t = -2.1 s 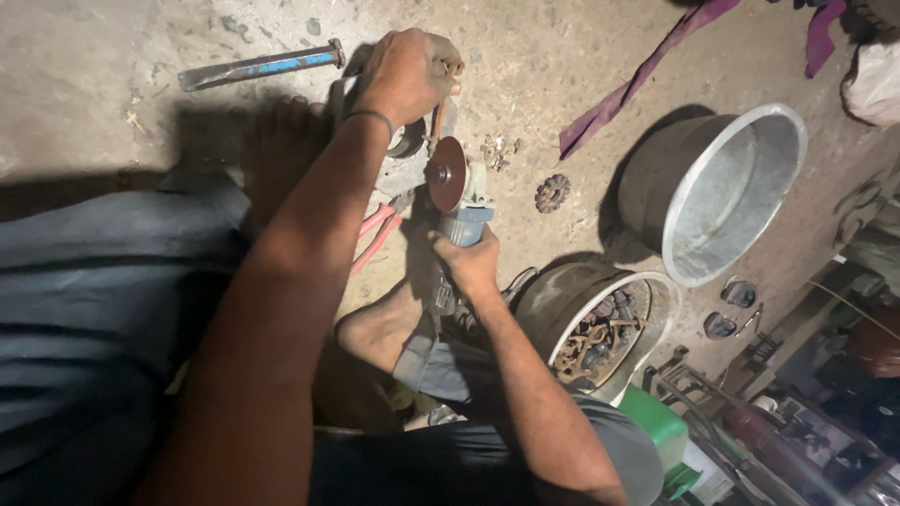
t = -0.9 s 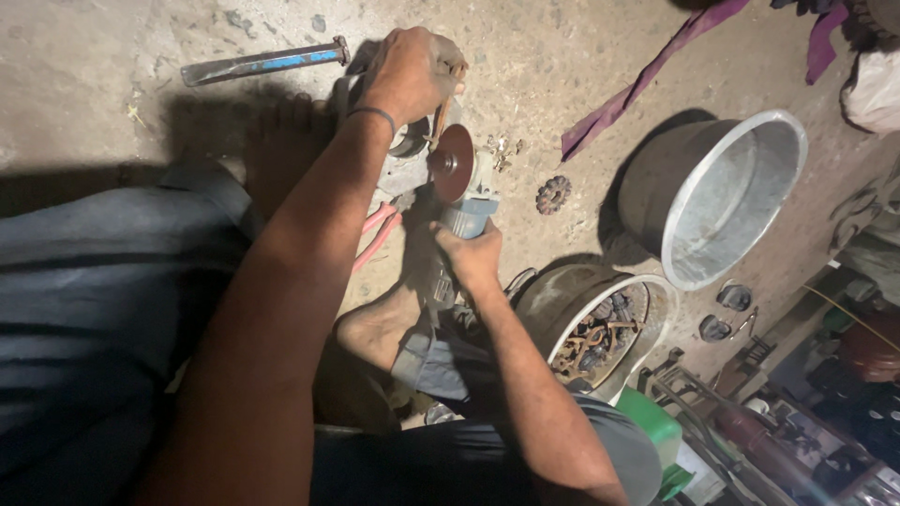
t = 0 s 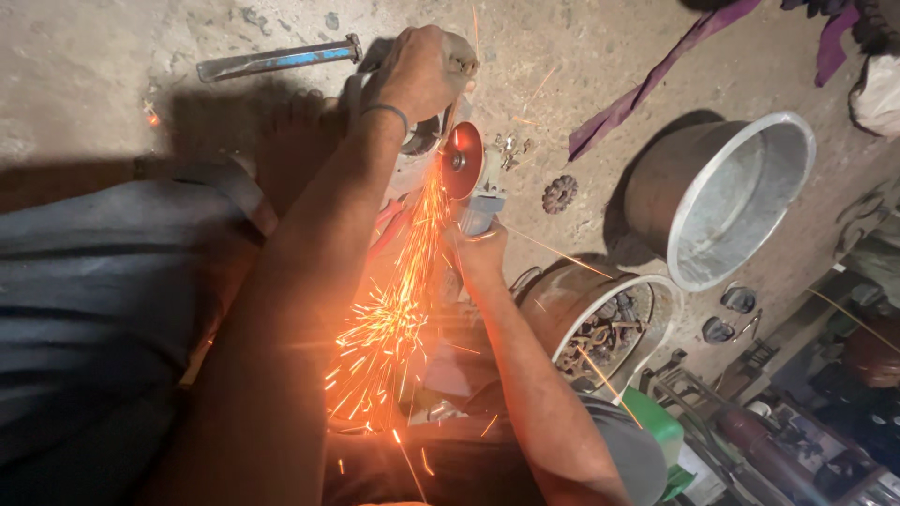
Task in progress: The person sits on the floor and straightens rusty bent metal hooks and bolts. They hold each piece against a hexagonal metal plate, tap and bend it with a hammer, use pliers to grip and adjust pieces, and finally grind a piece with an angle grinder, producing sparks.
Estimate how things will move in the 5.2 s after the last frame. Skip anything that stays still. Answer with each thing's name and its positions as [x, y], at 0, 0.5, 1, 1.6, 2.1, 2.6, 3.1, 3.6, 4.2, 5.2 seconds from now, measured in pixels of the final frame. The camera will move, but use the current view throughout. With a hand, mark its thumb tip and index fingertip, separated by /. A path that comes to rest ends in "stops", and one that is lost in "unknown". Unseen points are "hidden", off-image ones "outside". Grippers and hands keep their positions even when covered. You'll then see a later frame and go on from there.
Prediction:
angle grinder with red-brown disc: [472, 207] [469, 214] [464, 218] [465, 216] [463, 218] [486, 229] [481, 227] [479, 227] [480, 228] [471, 222]
left hand: [468, 81]/[471, 61] [463, 74]/[470, 56] [465, 77]/[469, 62] [465, 81]/[469, 60] [466, 78]/[466, 59] [465, 83]/[465, 58] [461, 83]/[460, 65] [465, 82]/[475, 52] [454, 70]/[469, 50] [470, 90]/[471, 80]
right hand: [445, 224]/[457, 215] [438, 228]/[450, 221] [439, 231]/[451, 221] [439, 230]/[451, 223] [436, 232]/[448, 221] [458, 238]/[470, 230] [453, 239]/[465, 231] [451, 239]/[463, 231] [453, 240]/[464, 230] [442, 237]/[459, 226]

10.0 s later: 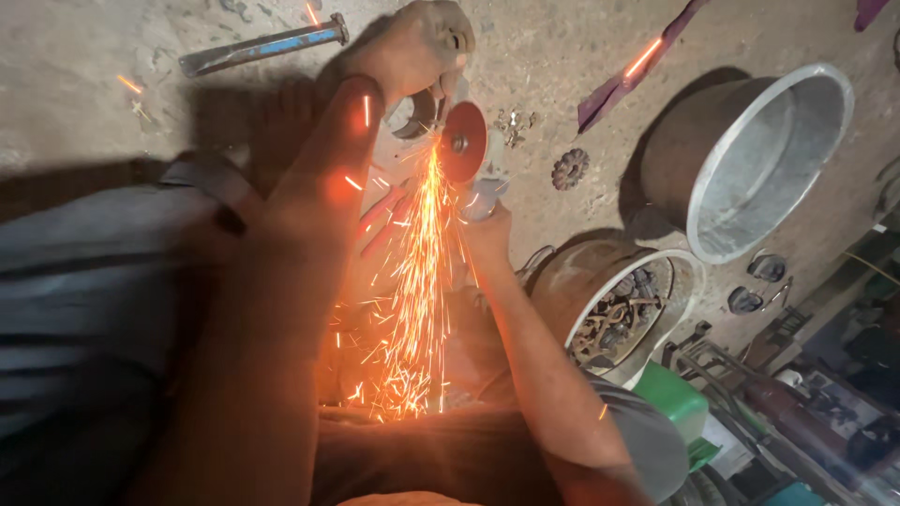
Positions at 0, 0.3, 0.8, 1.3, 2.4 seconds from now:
angle grinder with red-brown disc: [475, 193] [468, 205] [473, 199] [468, 207] [499, 203]
right hand: [450, 210]/[459, 203] [441, 220]/[453, 213] [448, 213]/[457, 208] [438, 222]/[452, 214] [469, 215]/[481, 205]

